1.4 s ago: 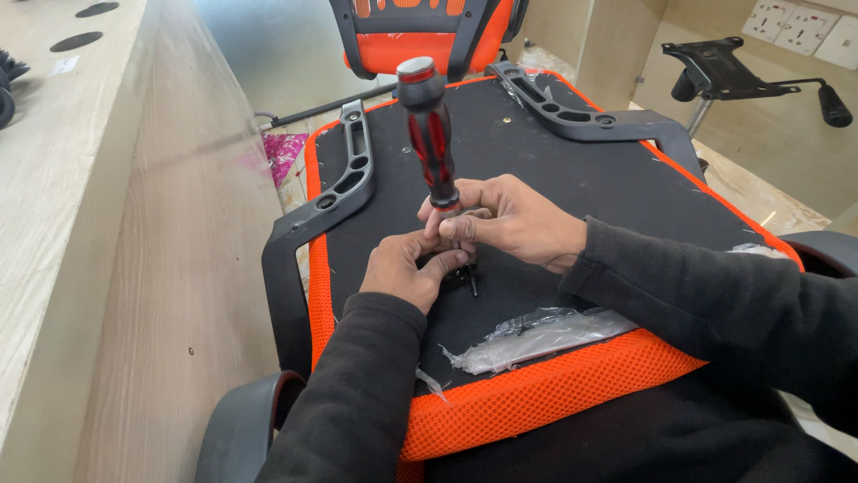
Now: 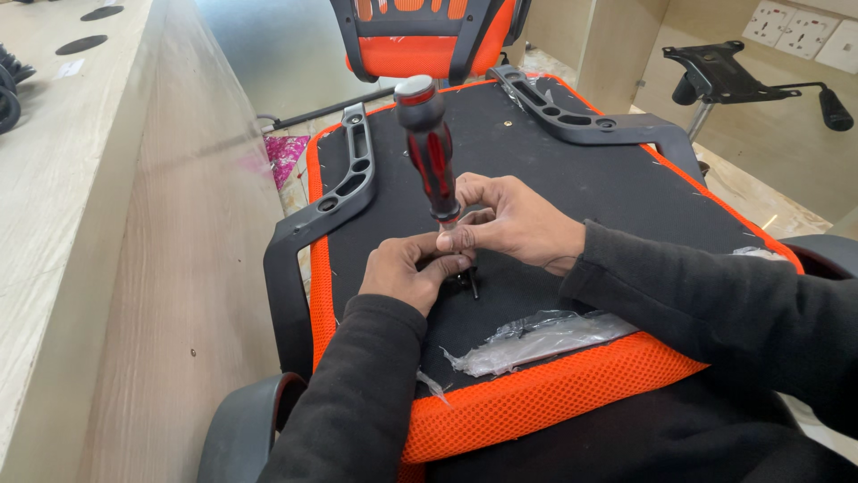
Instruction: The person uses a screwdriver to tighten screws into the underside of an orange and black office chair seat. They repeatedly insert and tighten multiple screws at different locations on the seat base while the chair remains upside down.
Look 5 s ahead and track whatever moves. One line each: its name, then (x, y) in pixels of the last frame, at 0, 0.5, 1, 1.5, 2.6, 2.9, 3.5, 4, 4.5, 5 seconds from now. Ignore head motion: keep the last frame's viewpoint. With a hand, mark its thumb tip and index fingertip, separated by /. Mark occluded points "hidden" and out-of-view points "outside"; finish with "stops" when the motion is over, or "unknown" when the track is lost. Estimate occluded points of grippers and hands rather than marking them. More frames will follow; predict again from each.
right hand: (445, 240)/(450, 229) (452, 243)/(444, 246) (448, 243)/(438, 246) (448, 238)/(442, 241) (444, 240)/(438, 234) (444, 240)/(464, 240) (450, 223)/(435, 204) (440, 217)/(445, 194) (446, 226)/(431, 204) (447, 219)/(422, 206)

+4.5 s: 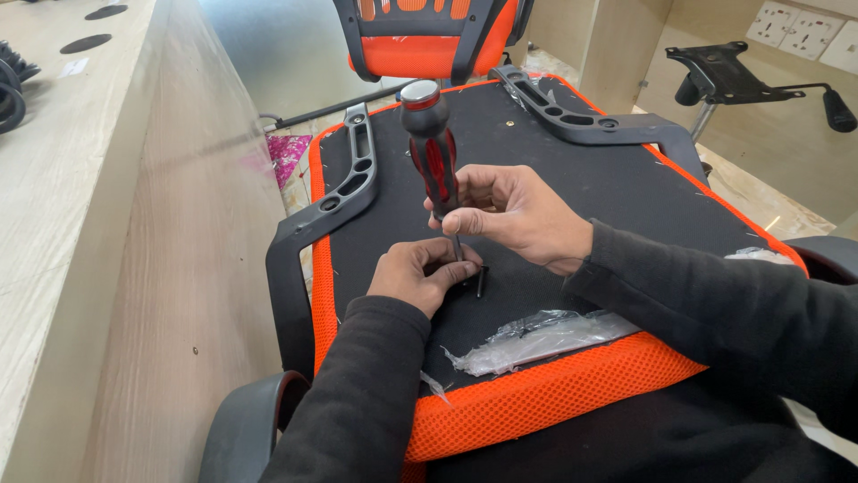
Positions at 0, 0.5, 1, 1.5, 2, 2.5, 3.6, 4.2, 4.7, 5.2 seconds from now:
red and black screwdriver: (437, 170) (426, 175) (432, 176) (432, 172) (492, 100) (645, 92) (640, 106) (637, 111) (624, 113) (618, 114)
left hand: (469, 268)/(474, 265) (473, 271)/(472, 265) (471, 277)/(469, 267) (473, 275)/(468, 267) (485, 276)/(476, 273) (542, 230)/(535, 230) (598, 212)/(594, 207) (618, 226)/(611, 219) (623, 231)/(604, 228) (622, 238)/(600, 230)
right hand: (449, 226)/(434, 204) (451, 219)/(425, 206) (449, 225)/(435, 206) (450, 222)/(435, 200) (525, 130)/(500, 131) (669, 94)/(627, 122) (651, 126)/(617, 138) (662, 132)/(610, 149) (649, 142)/(613, 134) (649, 143)/(613, 130)

